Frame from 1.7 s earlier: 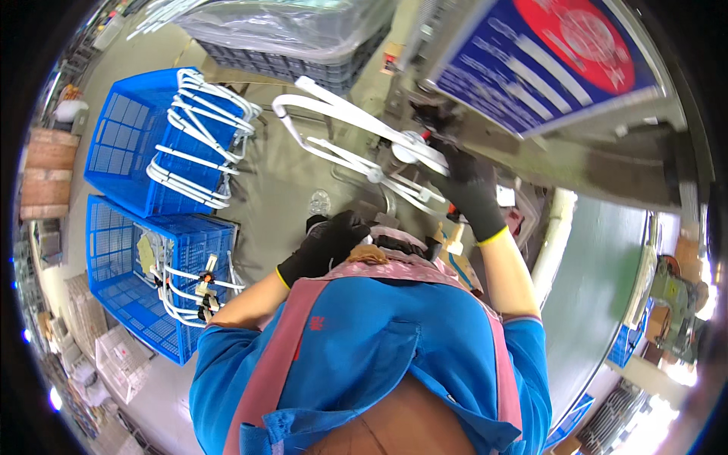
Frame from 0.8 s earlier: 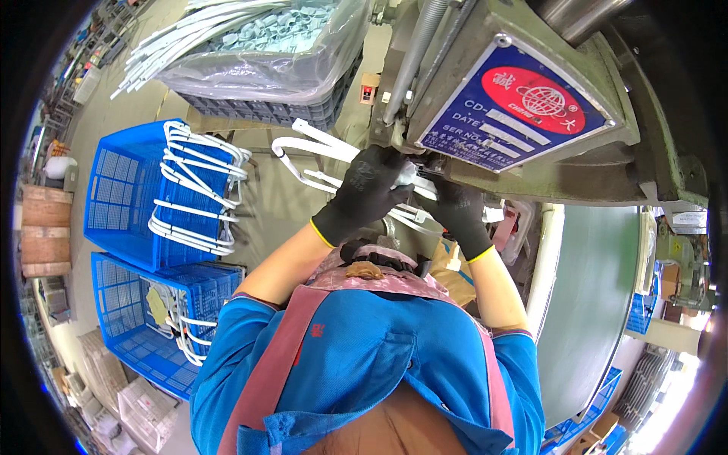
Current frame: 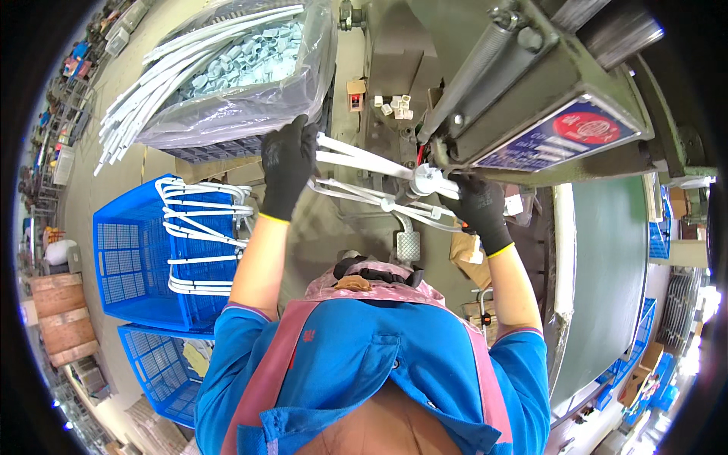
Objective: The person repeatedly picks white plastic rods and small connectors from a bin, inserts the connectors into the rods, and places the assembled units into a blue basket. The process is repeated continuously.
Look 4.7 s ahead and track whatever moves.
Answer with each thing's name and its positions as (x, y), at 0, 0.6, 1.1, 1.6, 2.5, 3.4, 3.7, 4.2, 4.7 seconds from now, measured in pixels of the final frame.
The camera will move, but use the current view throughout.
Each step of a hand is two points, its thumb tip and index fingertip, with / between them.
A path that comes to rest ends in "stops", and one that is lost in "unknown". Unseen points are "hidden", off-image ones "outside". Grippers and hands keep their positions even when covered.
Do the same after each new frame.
white folding tube frame with round hubs: (400, 184) (400, 183) (409, 181) (434, 250) (463, 238) (461, 238) (456, 235) (451, 235) (461, 221)
long white rod: hidden hidden hidden hidden hidden hidden hidden (164, 99) (144, 169)
left hand: (323, 132)/(315, 120) (318, 130)/(324, 134) (312, 130)/(318, 134) (387, 177)/(391, 179) (422, 166)/(422, 171) (423, 186)/(419, 175) (205, 111)/(206, 100) (142, 137)/(139, 135) (175, 303)/(173, 301)
right hand: (442, 197)/(451, 176) (446, 196)/(454, 177) (456, 196)/(467, 175) (459, 290)/(471, 276) (486, 283)/(495, 266) (491, 271)/(497, 262) (490, 276)/(499, 268) (490, 271)/(501, 263) (496, 243)/(505, 224)

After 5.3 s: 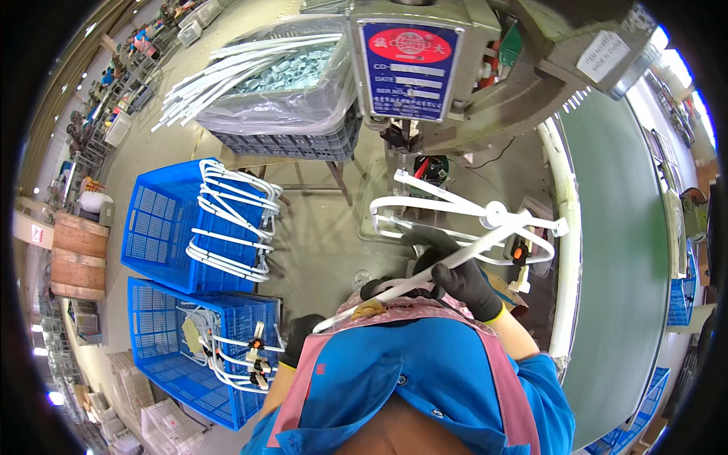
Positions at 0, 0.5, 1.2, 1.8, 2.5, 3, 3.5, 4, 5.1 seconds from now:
white folding tube frame with round hubs: (478, 218) (486, 211) (484, 221) (480, 233) (463, 235) (451, 232) (446, 225) (441, 224) (428, 251)
long white rod: (438, 268) (479, 189) (453, 199) (446, 212) (461, 217) (455, 197) (460, 207) (460, 218) (424, 248)
left hand: (328, 329)/(327, 327) (372, 220)/(375, 201) (351, 233)/(355, 217) (342, 211)/(345, 200) (393, 205)/(400, 182) (402, 172)/(413, 162) (394, 184)/(399, 153) (384, 171)/(400, 153) (322, 264)/(339, 240)
right hand: (437, 262)/(423, 240) (558, 208)/(543, 199) (556, 199)/(552, 196) (558, 223)/(554, 220) (494, 229)/(502, 208) (447, 199)/(445, 186) (458, 254)/(474, 206) (489, 273)/(498, 241) (449, 252)/(442, 233)

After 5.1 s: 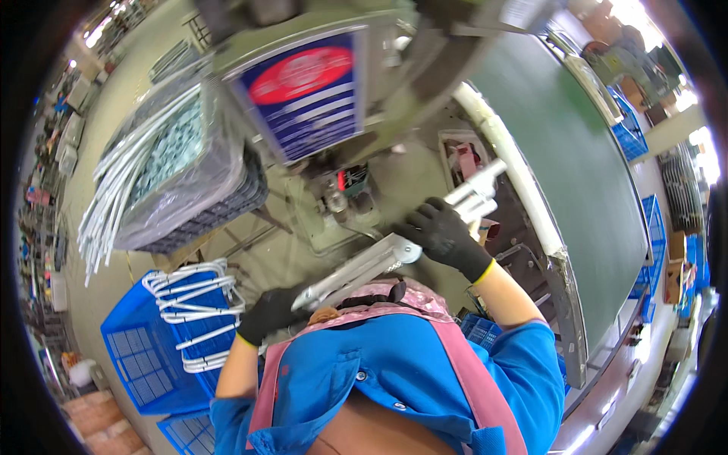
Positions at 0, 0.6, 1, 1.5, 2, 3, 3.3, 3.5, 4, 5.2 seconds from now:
white folding tube frame with round hubs: (398, 250) (536, 120) (589, 96) (545, 114) hidden hidden hidden hidden hidden hidden
long white rod: (390, 247) (516, 104) (567, 110) hidden hidden hidden hidden hidden hidden hidden
white U-shaped tube with black and orange clip: hidden hidden hidden (305, 417) (293, 417) (264, 445) outside outside outside (334, 303)
white U-shaped tube with end brackets: hidden hidden hidden (211, 331) (211, 331) (211, 331) (205, 332) (206, 340) (209, 360) (375, 302)
left hand: (312, 315)/(311, 284) (418, 266)/(414, 233) (478, 202)/(478, 182) (346, 387)/(345, 391) (291, 417)/(297, 416) (273, 441)/(275, 440) outside outside outside (317, 341)/(317, 315)
right hand: (415, 237)/(399, 226) (536, 165)/(537, 163) (548, 133)/(551, 109) (423, 272)/(409, 261) (330, 351)/(319, 348) (242, 342)/(236, 334) (214, 338)/(210, 325) (211, 344)/(214, 336) (209, 361)/(216, 359) (427, 271)/(428, 264)

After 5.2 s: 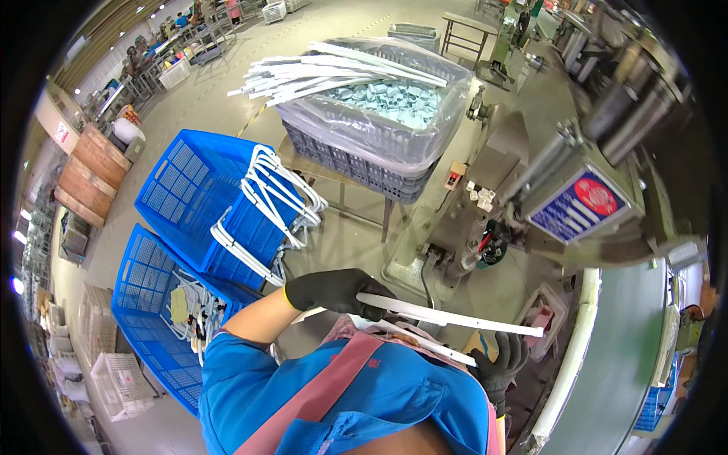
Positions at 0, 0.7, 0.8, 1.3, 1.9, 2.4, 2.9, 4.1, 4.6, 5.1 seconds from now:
white U-shaped tube with black and orange clip: (415, 312) (408, 231) (411, 232) (408, 230) (417, 239) (441, 284) (458, 330) (464, 272) (462, 240) (460, 241)
white U-shaped tube with end brackets: (423, 341) (400, 255) (399, 252) (394, 248) (400, 251) (428, 294) (448, 345) (450, 296) (451, 271) (449, 271)
round white plastic cap: hidden hidden hidden hidden hidden (441, 130) (486, 241) (482, 252) stops
left hand: (376, 321)/(393, 306) (355, 111)/(348, 106) (353, 107)/(340, 94) (381, 115)/(386, 111) (416, 111)/(421, 113) (447, 138)/(454, 122) (496, 257)/(497, 222) (403, 244)/(406, 235) (415, 213)/(413, 206) (408, 216)/(410, 208)
right hand: (475, 356)/(482, 352) (451, 296)/(448, 285) (449, 293)/(447, 285) (442, 291)/(443, 283) (446, 300)/(447, 292) (478, 334)/(477, 329) (500, 362)/(499, 358) (506, 308)/(502, 303) (509, 287)/(505, 278) (507, 287)/(504, 277)

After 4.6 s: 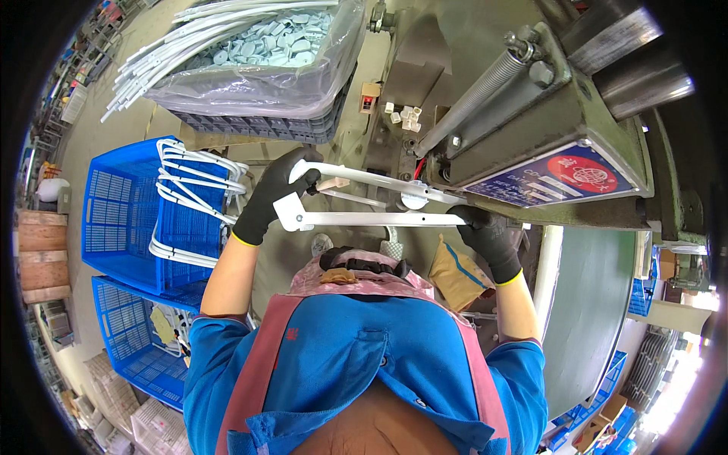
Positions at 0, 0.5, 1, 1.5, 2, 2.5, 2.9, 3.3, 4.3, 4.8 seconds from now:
white U-shaped tube with end brackets: (387, 218) (384, 218) (383, 255) (418, 197) (426, 190) (421, 198) (419, 195) (421, 206) (427, 203) (429, 203)
round white plastic cap: hidden hidden hidden hidden hidden hidden (348, 197) (405, 185) (418, 193) (418, 195)
left hand: (321, 173)/(319, 161) (317, 175)/(317, 163) (318, 179)/(319, 170) (314, 182)/(314, 170) (314, 182)/(314, 171) (316, 182)/(313, 169) (339, 196)/(369, 190) (419, 207)/(412, 164) (395, 202)/(394, 155) (392, 200)/(398, 159)
right hand: (458, 220)/(452, 212) (457, 220)/(451, 210) (450, 251)/(441, 239) (452, 223)/(452, 204) (456, 217)/(458, 198) (431, 253)/(442, 219) (431, 249)/(439, 218) (425, 244)/(434, 212) (458, 247)/(465, 239) (463, 246)/(468, 237)

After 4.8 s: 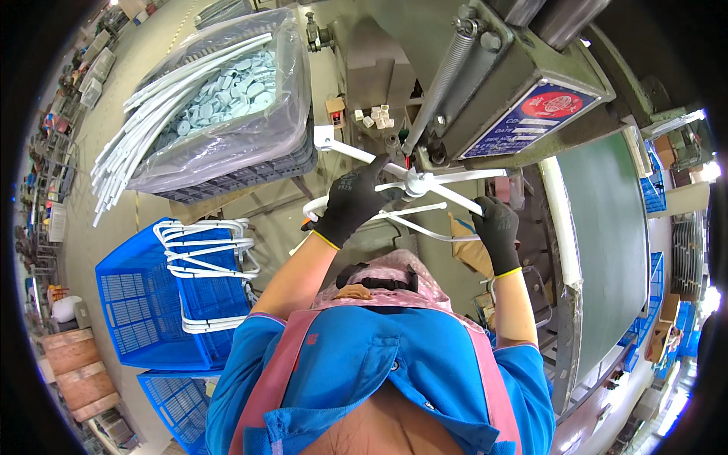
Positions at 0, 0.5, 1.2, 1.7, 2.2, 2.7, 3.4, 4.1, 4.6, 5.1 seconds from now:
white U-shaped tube with black and orange clip: (400, 185) (402, 184) (362, 249) (354, 248) (343, 237) (329, 249) (306, 259) stops
white U-shaped tube with end brackets: (430, 187) (435, 179) (365, 258) (357, 255) (347, 245) (348, 248) (340, 244) (340, 244) (344, 241) (339, 225)
round white plastic cap: (417, 183) (423, 180) (344, 270) (332, 268) (324, 250) (337, 247) (320, 242) stops
long white rod: hidden hidden hidden hidden hidden hidden (167, 116) (195, 263) (322, 229) (352, 215)
left hand: (395, 197)/(386, 158) (397, 196)/(386, 151) (338, 289)/(312, 276) (327, 289)/(303, 276) (311, 275)/(292, 256) (224, 183)/(225, 167) (138, 157)/(133, 148) (327, 250)/(331, 237) (324, 234)/(321, 217) (220, 217)/(226, 206)
right hand: (474, 213)/(475, 204) (483, 207)/(486, 193) (432, 170)/(428, 168) (417, 176)/(417, 170) (422, 174)/(420, 188) (435, 181)/(426, 180) (432, 208)/(430, 211) (363, 267)/(346, 238) (450, 241)/(443, 227) (469, 237)/(467, 225)

